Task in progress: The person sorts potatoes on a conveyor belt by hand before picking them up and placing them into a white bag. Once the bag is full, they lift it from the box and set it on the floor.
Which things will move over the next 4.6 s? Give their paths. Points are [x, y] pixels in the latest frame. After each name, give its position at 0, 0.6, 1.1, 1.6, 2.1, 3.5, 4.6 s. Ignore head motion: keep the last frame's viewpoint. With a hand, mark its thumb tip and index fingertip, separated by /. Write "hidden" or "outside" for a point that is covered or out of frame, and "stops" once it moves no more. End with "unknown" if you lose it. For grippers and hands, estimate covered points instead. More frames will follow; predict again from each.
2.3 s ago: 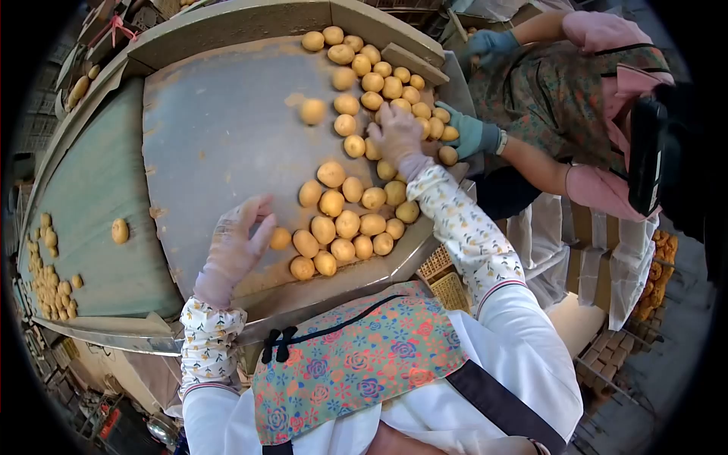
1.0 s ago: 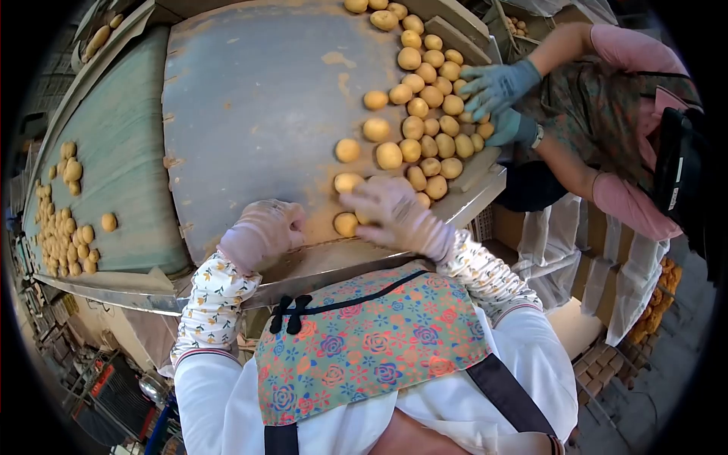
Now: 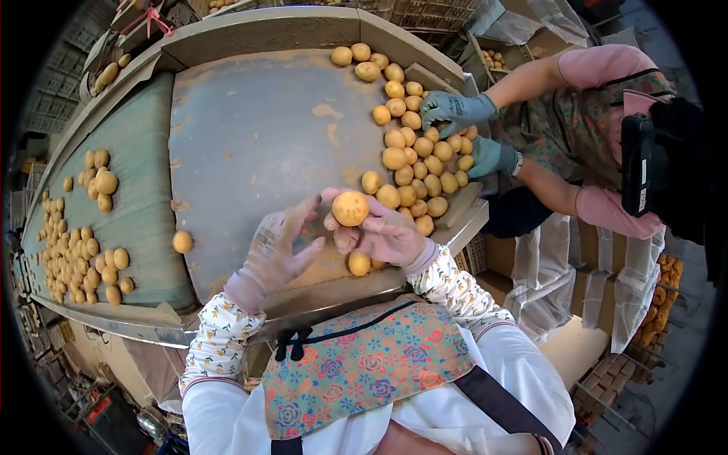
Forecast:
round yellow potato with dark specks: [350, 208] [356, 189] hidden hidden hidden hidden hidden
left hand: [319, 245]/[316, 197] [309, 246]/[310, 202] [301, 249]/[300, 213] [282, 242]/[297, 214] [258, 251]/[278, 234] [253, 228]/[251, 229] [219, 234]/[202, 213]
right hand: [370, 218]/[327, 196] [352, 198]/[343, 171] [462, 31]/outside [339, 262]/[334, 208] [339, 230]/[344, 179] [361, 196]/[357, 184] [259, 33]/outside

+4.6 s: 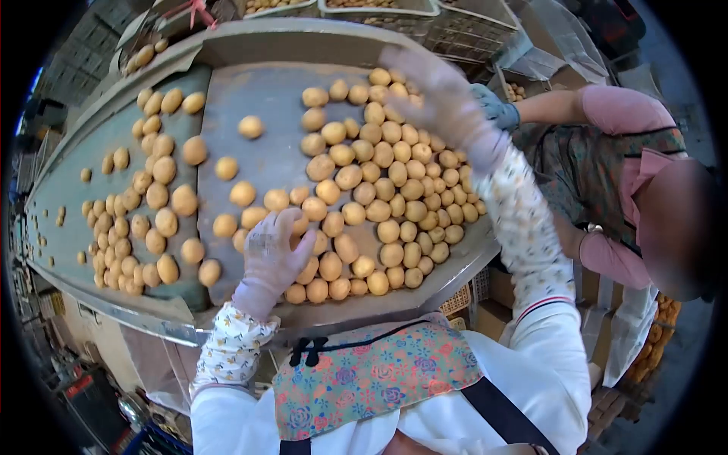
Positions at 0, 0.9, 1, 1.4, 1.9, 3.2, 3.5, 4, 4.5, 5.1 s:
left hand: [311, 233]/[297, 214] [331, 285]/[317, 281] [334, 287]/[320, 281] [340, 282]/[327, 277] [340, 282]/[327, 276] [373, 265]/[357, 266] [375, 264]/[356, 264] [373, 262]/[359, 261] [368, 260]/[351, 261] [372, 275]/[358, 272]
right hand: [387, 92]/[391, 62] [300, 208]/[289, 189] [295, 216]/[285, 198] [301, 218]/[293, 195] [300, 226]/[291, 195] [340, 197]/[333, 185] [341, 196]/[344, 182] [390, 108]/[394, 81] [373, 187]/[388, 149] [394, 219]/[403, 179]

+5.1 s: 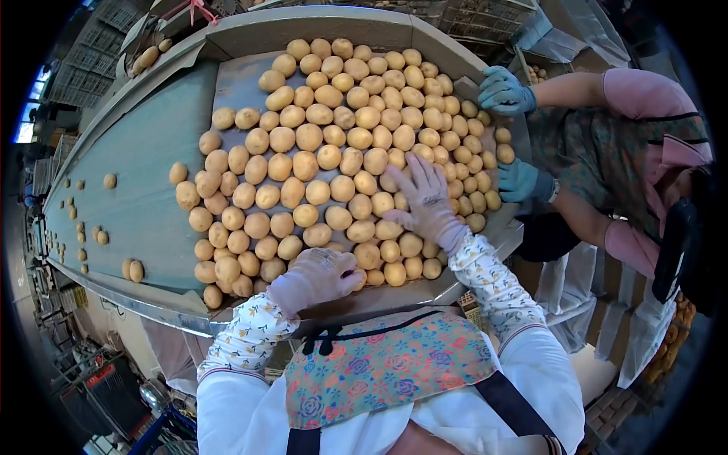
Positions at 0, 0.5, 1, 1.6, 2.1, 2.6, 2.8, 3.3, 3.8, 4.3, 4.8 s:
oval yellow potato: [342, 188] [342, 188] [316, 147] hidden hidden hidden hidden hidden hidden hidden hidden
large round yellow potato: hidden hidden hidden hidden hidden [265, 119] [274, 118] [331, 132] [352, 159] [362, 196] [361, 229]
right hand: [389, 212]/[397, 165] [352, 183]/[342, 159] [306, 193]/[303, 165] [227, 48]/outside [363, 185]/[360, 151] [260, 160]/[263, 131] [265, 156]/[268, 128] [344, 111]/[324, 131] [374, 137]/[337, 132] [357, 201]/[347, 184] [345, 236]/[343, 226]

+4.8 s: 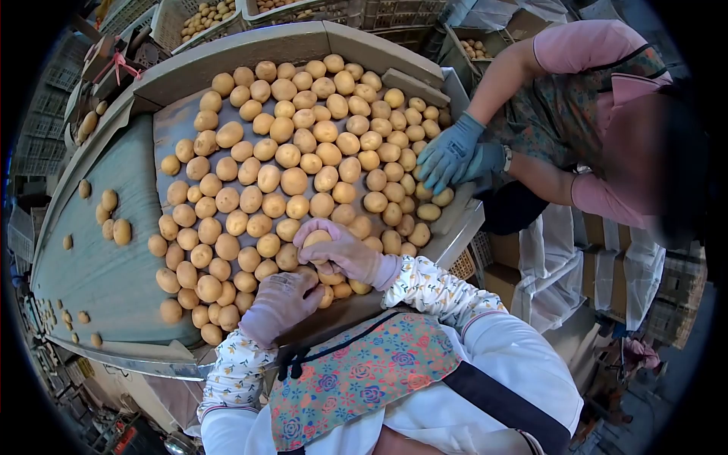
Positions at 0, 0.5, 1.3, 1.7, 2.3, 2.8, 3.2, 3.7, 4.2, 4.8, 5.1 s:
large round yellow potato: [317, 243] [329, 239] [348, 214] [338, 223] [329, 221] [321, 186] [319, 204] [325, 190] stops
right hand: [304, 254]/[301, 244] [321, 232]/[314, 233] [350, 209]/[334, 202] [319, 230]/[319, 224] [322, 207]/[315, 212] [303, 186]/[302, 183] [309, 187]/[303, 196] [343, 162]/[305, 170] stops

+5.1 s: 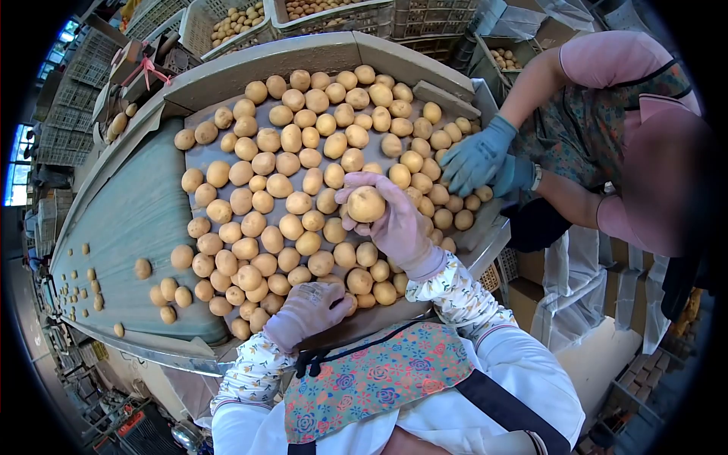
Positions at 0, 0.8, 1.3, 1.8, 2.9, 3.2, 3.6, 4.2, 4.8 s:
large round yellow potato: [365, 205] [363, 219] [356, 226] [354, 215] [350, 188] [351, 188] hidden hidden hidden
right hand: [387, 179]/[349, 181] [347, 219]/[349, 209] [344, 206]/[342, 220] [348, 196]/[339, 196] [381, 173]/[337, 154] [365, 186]/[339, 162] [163, 89]/[179, 39] [338, 199]/[340, 160] [331, 193]/[326, 166]

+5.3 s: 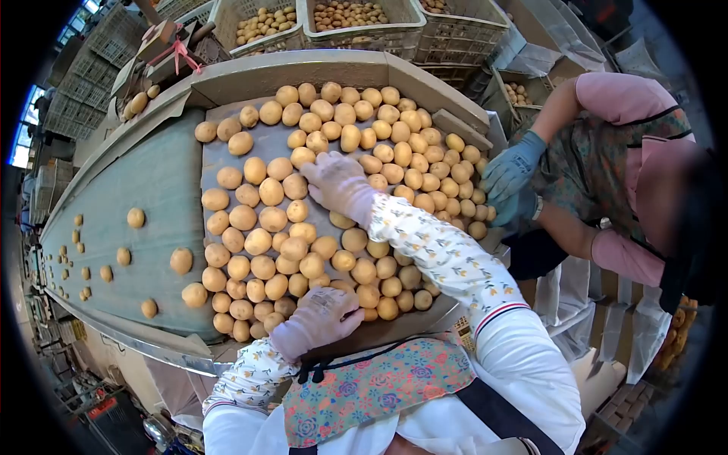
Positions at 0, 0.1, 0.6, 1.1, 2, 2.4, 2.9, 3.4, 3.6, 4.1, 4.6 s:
brownish oval potato: hidden hidden hidden hidden [277, 181] [341, 188] [345, 199] [345, 208] [348, 209] [355, 215] [321, 262]
left hand: [360, 315]/[352, 311] [359, 315]/[350, 309] [355, 314]/[340, 312] [357, 322]/[347, 319] [355, 322]/[345, 318] [355, 322]/[347, 316] [354, 321]/[343, 315] [354, 323]/[343, 317] [354, 323]/[344, 317] [356, 314]/[342, 308] [322, 270]/[340, 278]
right hand: [311, 185]/[309, 171] [290, 194]/[277, 174] [321, 210]/[323, 173] [345, 252]/[344, 213] [266, 188]/[273, 174] [349, 204]/[327, 164] [350, 224]/[329, 172] [354, 199]/[329, 190] [363, 191]/[326, 200] [374, 195]/[330, 212] [324, 276]/[310, 245]

